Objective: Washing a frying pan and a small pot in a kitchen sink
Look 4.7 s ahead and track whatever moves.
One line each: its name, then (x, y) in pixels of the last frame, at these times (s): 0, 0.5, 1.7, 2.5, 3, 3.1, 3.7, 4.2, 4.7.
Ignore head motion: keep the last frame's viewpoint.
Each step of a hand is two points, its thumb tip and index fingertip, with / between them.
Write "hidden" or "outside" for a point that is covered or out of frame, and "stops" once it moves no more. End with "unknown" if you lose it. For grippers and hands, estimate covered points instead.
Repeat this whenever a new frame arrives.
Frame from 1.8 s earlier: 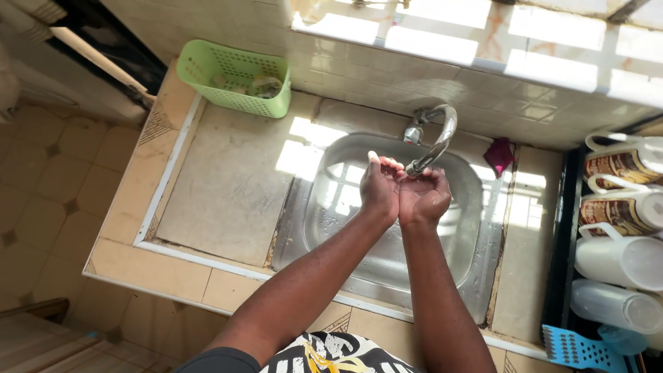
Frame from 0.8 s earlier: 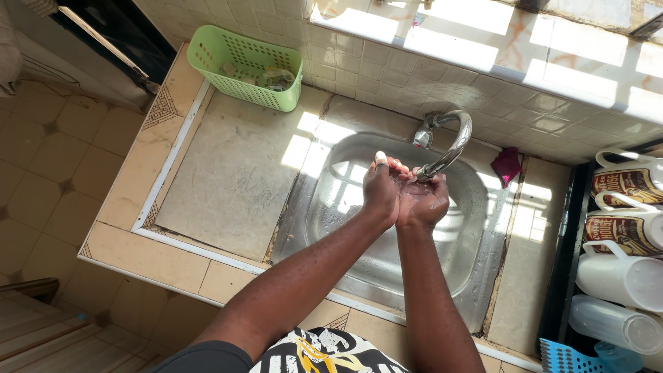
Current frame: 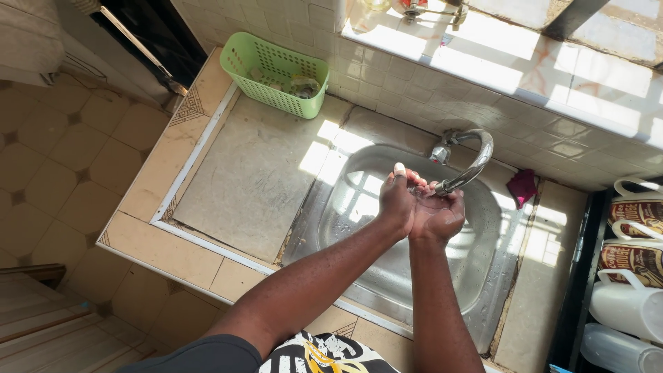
left hand: (396, 166)/(413, 178) (393, 166)/(408, 179) (222, 181)/(229, 175) (261, 172)/(241, 140) (263, 168)/(238, 130) (269, 155)/(240, 119) (265, 155)/(245, 121) (267, 145)/(244, 111) (298, 150)/(280, 116)
right hand: (452, 189)/(447, 194) (449, 190)/(445, 197) (262, 182)/(258, 172) (392, 213)/(386, 222) (394, 221)/(388, 232) (396, 223)/(390, 233) (395, 230)/(389, 239) (391, 231)/(384, 240) (374, 231)/(369, 240)

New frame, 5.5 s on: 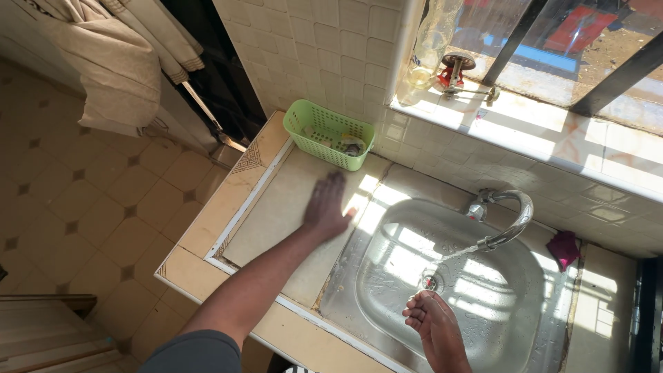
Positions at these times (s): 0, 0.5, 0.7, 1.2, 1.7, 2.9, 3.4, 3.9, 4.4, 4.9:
left hand: (355, 210)/(342, 174) (331, 218)/(325, 187) (289, 227)/(288, 199) (312, 257)/(314, 225) (391, 249)/(395, 232) (351, 256)/(358, 248) (285, 318)/(297, 314) outside/(239, 364) outside outside
right hand: (423, 294)/(415, 302) (451, 282)/(440, 286) (472, 269)/(462, 261) (466, 245)/(468, 240) (473, 244)/(478, 235) (370, 264)/(371, 259) (264, 136)/(259, 137) (224, 137)/(229, 151) (137, 256)/(163, 262) (232, 329)/(255, 325)

